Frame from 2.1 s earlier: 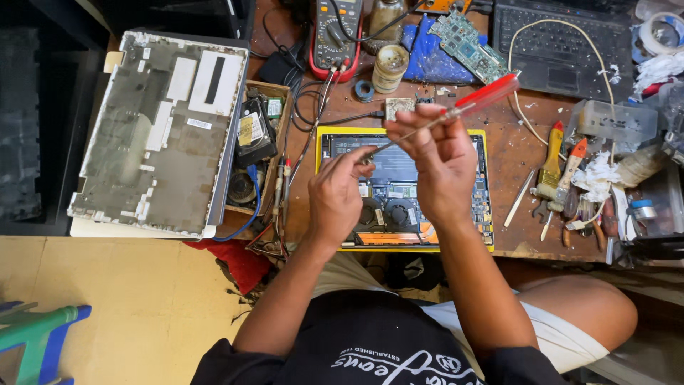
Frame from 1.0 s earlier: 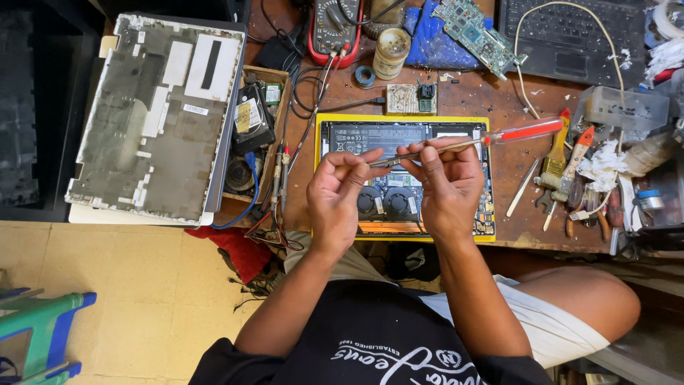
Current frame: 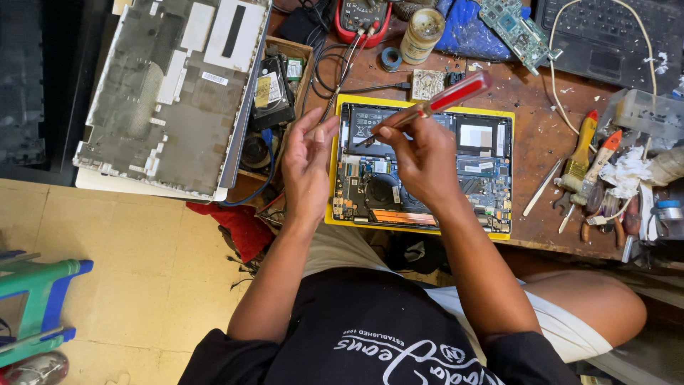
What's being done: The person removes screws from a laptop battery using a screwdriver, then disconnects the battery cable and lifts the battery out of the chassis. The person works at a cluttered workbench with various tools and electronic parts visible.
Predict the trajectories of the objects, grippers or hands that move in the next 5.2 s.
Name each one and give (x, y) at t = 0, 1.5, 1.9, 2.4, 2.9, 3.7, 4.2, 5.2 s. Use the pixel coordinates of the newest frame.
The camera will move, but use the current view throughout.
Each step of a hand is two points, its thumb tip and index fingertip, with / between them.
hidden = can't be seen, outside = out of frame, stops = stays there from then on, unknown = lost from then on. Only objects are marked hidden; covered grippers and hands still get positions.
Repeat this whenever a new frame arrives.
red-handled screwdriver: (422, 109) (350, 115) (351, 101) (351, 106) (360, 103) (544, 197) (560, 214) (607, 240)
left hand: (326, 135)/(321, 111) (338, 132)/(352, 132) (345, 126)/(350, 129) (347, 132)/(349, 114) (345, 132)/(350, 147) (472, 208)/(465, 178) (484, 202)/(487, 203) (496, 201)/(491, 193)
right hand: (385, 127)/(384, 127) (326, 118)/(344, 96) (337, 107)/(354, 90) (328, 113)/(365, 105) (337, 111)/(371, 105) (509, 192)/(504, 187) (516, 202)/(514, 201) (579, 225)/(576, 221)

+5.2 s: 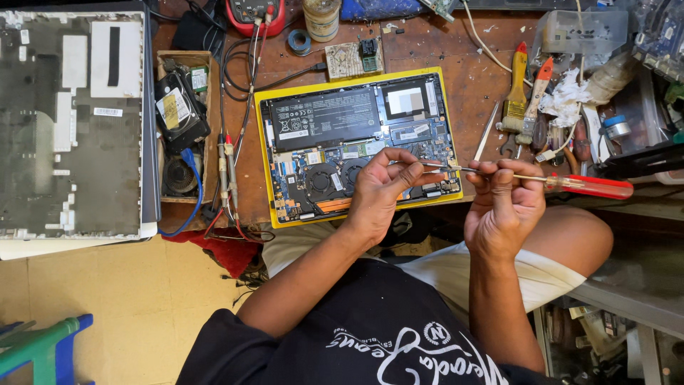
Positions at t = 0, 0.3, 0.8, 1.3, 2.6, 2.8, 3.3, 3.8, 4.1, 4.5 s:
red-handled screwdriver: (537, 179) (541, 152) (528, 132) (507, 119) (499, 124) (507, 122) (497, 125) (497, 123) (499, 121) (510, 118)
left hand: (421, 167)/(417, 159) (395, 161)/(392, 144) (384, 166)/(388, 154) (390, 169)/(396, 160) (390, 175)/(397, 164) (414, 200)/(419, 188) (402, 192)/(401, 176) (401, 192)/(397, 176) (400, 194)/(397, 177) (380, 184)/(376, 166)
right hand: (508, 170)/(506, 166) (500, 143)/(499, 145) (479, 134)/(483, 135) (472, 126)/(474, 133) (468, 128)/(465, 121) (468, 123)/(476, 126) (461, 126)/(461, 128) (462, 125)/(463, 124) (461, 123)/(465, 123) (481, 121)/(499, 113)

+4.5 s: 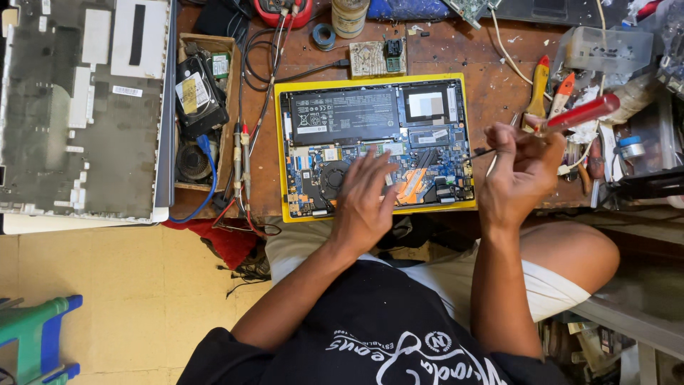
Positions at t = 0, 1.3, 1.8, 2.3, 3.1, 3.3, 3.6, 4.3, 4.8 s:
red-handled screwdriver: (540, 129) (384, 112) (383, 102) (378, 96) (383, 107) (406, 94) (397, 89) (356, 107) (335, 106)
left hand: (399, 186)/(396, 168) (376, 147)/(368, 119) (370, 130)/(378, 124) (329, 115)/(343, 101) (356, 146)/(352, 141) (354, 139)/(351, 138) (332, 129)/(343, 127) (326, 142)/(334, 132) (331, 134)/(336, 138)
right hand: (509, 130)/(529, 124) (360, 118)/(366, 112) (387, 86)/(397, 114) (363, 108)/(350, 103) (367, 121)/(353, 115) (381, 112)/(368, 103) (366, 110)/(362, 107) (341, 117)/(339, 121) (344, 77)/(335, 89)

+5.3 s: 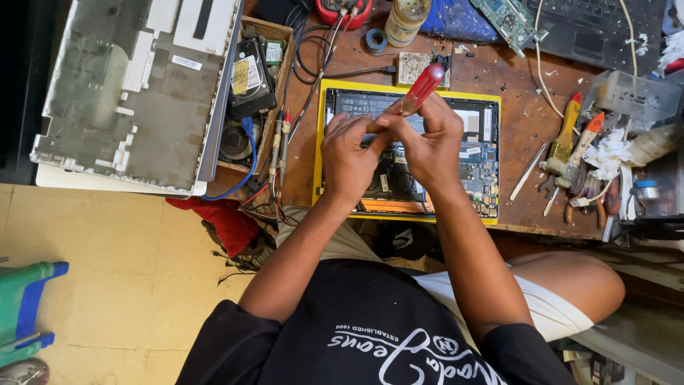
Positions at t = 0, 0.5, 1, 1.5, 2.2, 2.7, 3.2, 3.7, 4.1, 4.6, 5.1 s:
red-handled screwdriver: (407, 106) (406, 110) (446, 99) (416, 105) (401, 91) (352, 101) (337, 94) (339, 102) (352, 101) (375, 84) (383, 39)
left hand: (397, 131)/(388, 130) (377, 154)/(373, 143) (373, 140)/(371, 140) (350, 140)/(351, 137) (338, 130)/(356, 121) (316, 146)/(334, 128) (336, 128)/(336, 128) (333, 113)/(338, 126) (337, 143)/(331, 133) (326, 134)/(329, 132) (330, 91)/(341, 69)
right hand: (380, 115)/(390, 113) (383, 127)/(385, 119) (411, 113)/(412, 111) (391, 120)/(390, 122) (361, 109)/(366, 107) (337, 115)/(338, 119) (350, 69)/(334, 75) (315, 118)/(329, 110) (328, 118)/(328, 111) (347, 104)/(338, 97) (352, 61)/(354, 61)

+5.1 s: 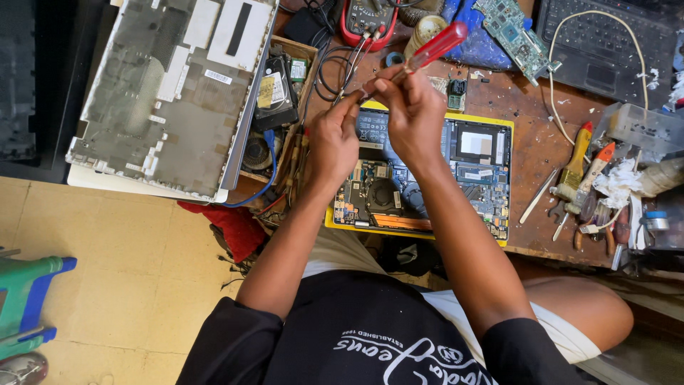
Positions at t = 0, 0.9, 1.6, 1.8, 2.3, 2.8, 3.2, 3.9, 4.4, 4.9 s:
red-handled screwdriver: (408, 66) (385, 71) (380, 68) (367, 68) (391, 58) (376, 64) (365, 67) (381, 68) (496, 74) (564, 102)
left hand: (352, 109)/(363, 90) (341, 117)/(362, 94) (344, 110)/(362, 97) (360, 100)/(364, 91) (375, 93)/(368, 106) (373, 91)/(367, 111) (361, 97)/(359, 82) (366, 123)/(355, 104) (393, 105)/(392, 105) (471, 120)/(487, 114)
right hand: (377, 84)/(379, 85) (368, 81)/(366, 86) (360, 82)/(363, 84) (347, 85)/(357, 83) (402, 30)/(396, 69) (362, 79)/(365, 88) (350, 85)/(351, 86) (371, 90)/(363, 83) (464, 82)/(463, 74) (529, 109)/(529, 104)

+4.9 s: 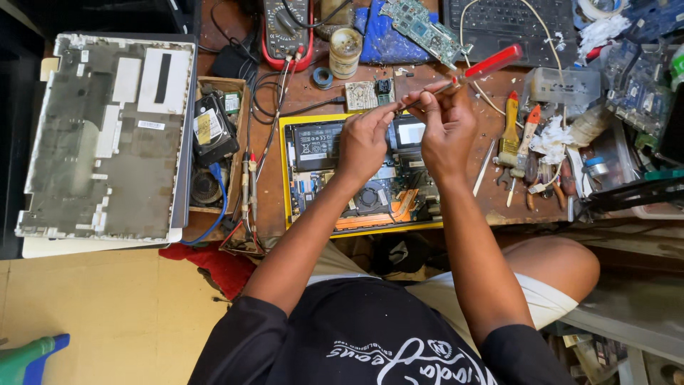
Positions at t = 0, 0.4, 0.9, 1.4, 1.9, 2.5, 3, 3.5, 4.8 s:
red-handled screwdriver: (455, 80) (421, 84) (400, 74) (406, 62) (406, 69) (410, 84) (433, 80) (503, 75) (407, 96)
black laptop battery: (340, 145) (340, 145) (340, 145) (340, 145) (340, 145) (340, 145) (340, 145) (340, 145) (335, 124)
left hand: (389, 114)/(402, 105) (369, 132)/(388, 104) (383, 104)/(388, 107) (383, 101)/(399, 99) (391, 102)/(393, 105) (366, 126)/(371, 119) (377, 127)/(375, 118) (412, 107)/(410, 111) (290, 129)/(281, 135)
right hand: (429, 93)/(428, 88) (410, 92)/(406, 93) (383, 80)/(388, 62) (426, 28)/(402, 59) (397, 84)/(387, 82) (387, 97)/(390, 96) (412, 94)/(398, 84) (461, 89)/(456, 82) (390, 129)/(389, 118)

